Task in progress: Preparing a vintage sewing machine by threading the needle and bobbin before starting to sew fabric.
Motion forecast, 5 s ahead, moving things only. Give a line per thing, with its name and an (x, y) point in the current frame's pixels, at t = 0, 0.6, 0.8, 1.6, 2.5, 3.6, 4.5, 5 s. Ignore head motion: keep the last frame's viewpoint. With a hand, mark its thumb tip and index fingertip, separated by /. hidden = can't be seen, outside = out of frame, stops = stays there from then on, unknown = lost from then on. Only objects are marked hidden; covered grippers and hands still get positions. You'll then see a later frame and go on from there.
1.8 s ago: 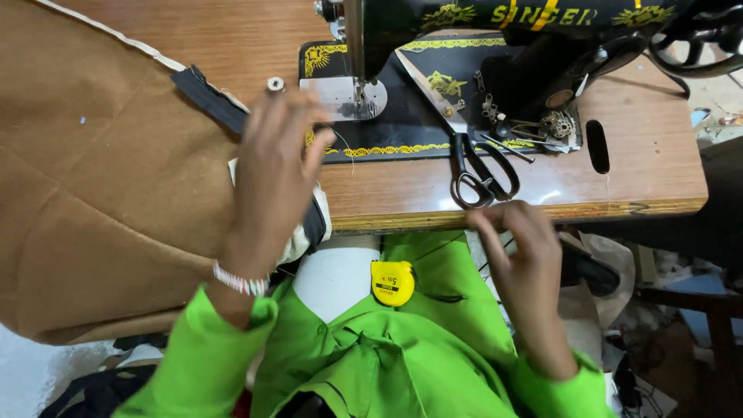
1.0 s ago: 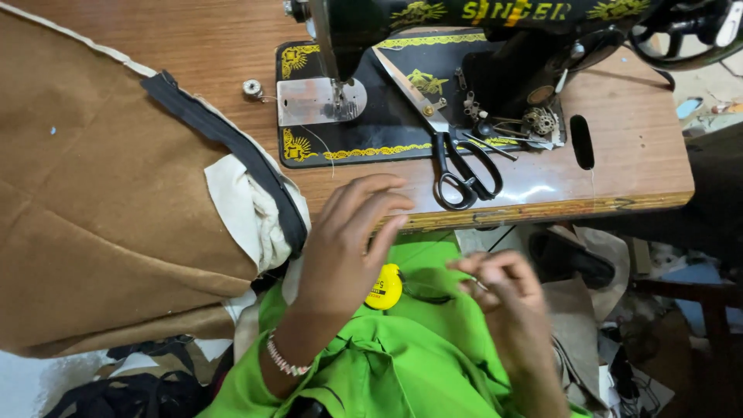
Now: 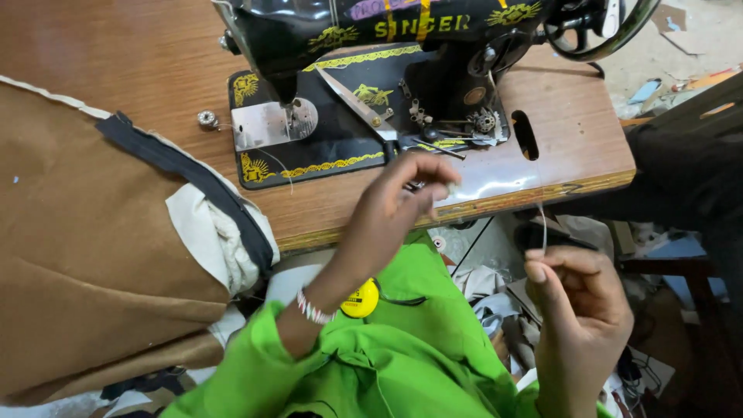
small metal bobbin: (450, 186) (407, 271) (387, 274) (359, 309) (315, 285) (330, 302) (344, 308) (326, 303)
white sewing thread: (543, 232) (433, 281) (412, 281) (399, 291) (446, 285) (354, 307) (466, 312) (536, 243)
left hand: (443, 186)/(455, 178) (395, 271)/(416, 259) (377, 284)/(401, 261) (353, 287)/(379, 304) (308, 282)/(325, 260) (311, 306)/(342, 277) (346, 286)/(363, 286) (324, 287)/(339, 282)
right hand: (531, 263)/(539, 264) (422, 290)/(433, 273) (413, 286)/(416, 282) (380, 307)/(385, 301) (600, 269)/(599, 271) (364, 308)/(362, 301) (487, 338)/(496, 320) (572, 297)/(565, 251)

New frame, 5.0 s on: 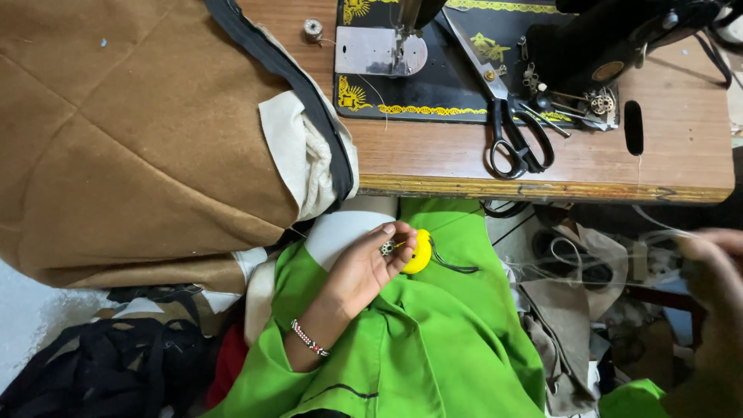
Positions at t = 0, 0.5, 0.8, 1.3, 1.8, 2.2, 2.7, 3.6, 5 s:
small metal bobbin: (388, 247) (390, 246) (399, 245) (475, 274) (470, 271) (455, 260) (447, 253) (430, 251) (437, 254)
white sewing thread: (652, 226) (656, 285) (600, 272) (529, 246) (487, 280) (474, 275) (463, 268) (462, 260) (449, 273)
left hand: (391, 230)/(404, 229) (392, 230)/(403, 231) (400, 250)/(419, 228) (469, 270)/(495, 263) (461, 267)/(477, 264) (445, 255)/(458, 253) (437, 248)/(444, 246) (439, 260)/(443, 254) (426, 249)/(433, 247)
right hand: (671, 287)/(676, 242) (741, 270)/outside (707, 262)/(717, 258) (526, 256)/(522, 237) (495, 299)/(495, 264) (489, 294)/(487, 274) (478, 288)/(474, 284) (480, 266)/(474, 265) (459, 291)/(457, 291)

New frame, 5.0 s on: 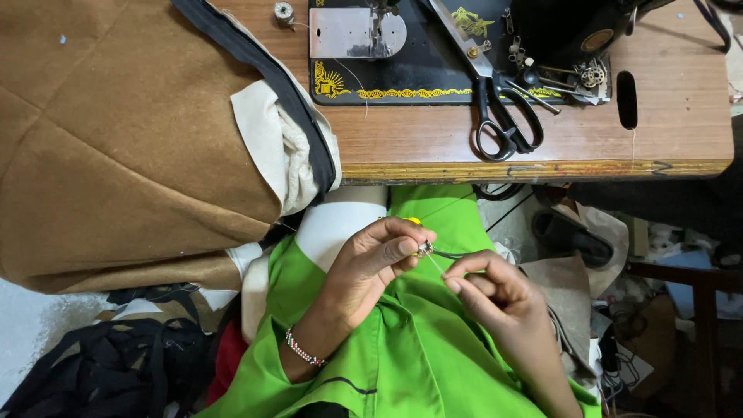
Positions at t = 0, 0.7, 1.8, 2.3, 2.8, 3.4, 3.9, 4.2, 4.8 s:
small metal bobbin: (424, 247) (435, 256) (423, 240) (441, 257) (429, 236) (434, 246) (452, 269) (446, 245) hidden
white sewing thread: (438, 267) (440, 256) (429, 245) (444, 246) (434, 242) (438, 245) (455, 265) (448, 252) (477, 241)
left hand: (412, 243)/(420, 240) (426, 254)/(430, 252) (418, 231)/(424, 231) (434, 248)/(439, 247) (418, 233)/(421, 234) (427, 237)/(433, 241) (449, 264)/(450, 268) (440, 239)/(444, 243) (475, 241)/(476, 243)
right hand: (449, 284)/(447, 284) (433, 256)/(429, 251) (429, 246)/(431, 243) (438, 236)/(438, 234) (433, 246)/(435, 243) (425, 247)/(424, 239) (449, 259)/(446, 260) (452, 258)/(452, 262) (477, 231)/(473, 231)

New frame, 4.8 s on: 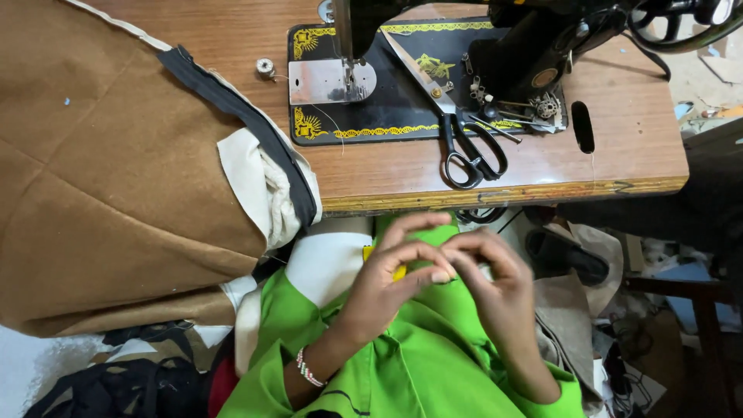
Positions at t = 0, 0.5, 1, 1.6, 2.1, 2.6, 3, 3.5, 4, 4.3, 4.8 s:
small metal bobbin: hidden hidden (452, 257) (454, 250) (441, 237) (424, 233) (444, 252) (606, 184) (683, 56) stops
thin metal rod: (496, 129) (496, 129) (496, 129) (496, 129) (496, 129) (538, 141) (468, 253) (619, 179) (672, 54) stops
white sewing thread: (447, 265) (454, 256) (457, 256) (456, 262) (456, 234) (430, 236) (444, 258) (593, 199) (673, 116) (656, 114) (645, 121)
left hand: (442, 265)/(444, 267) (443, 247)/(447, 247) (447, 254)/(452, 258) (456, 244)/(458, 248) (432, 230)/(436, 228) (413, 226)/(417, 226) (432, 242)/(440, 246) (574, 219)/(575, 228) (639, 160)/(628, 177) (632, 166)/(622, 183) (626, 165)/(617, 185)
right hand: (449, 256)/(445, 255) (460, 261)/(458, 263) (461, 257)/(457, 259) (458, 265)/(454, 268) (460, 222)/(460, 213) (540, 167)/(544, 166) (501, 264)/(481, 247) (635, 181)/(614, 188) (712, 52)/(680, 59) (717, 51)/(684, 53) (712, 54)/(682, 52)

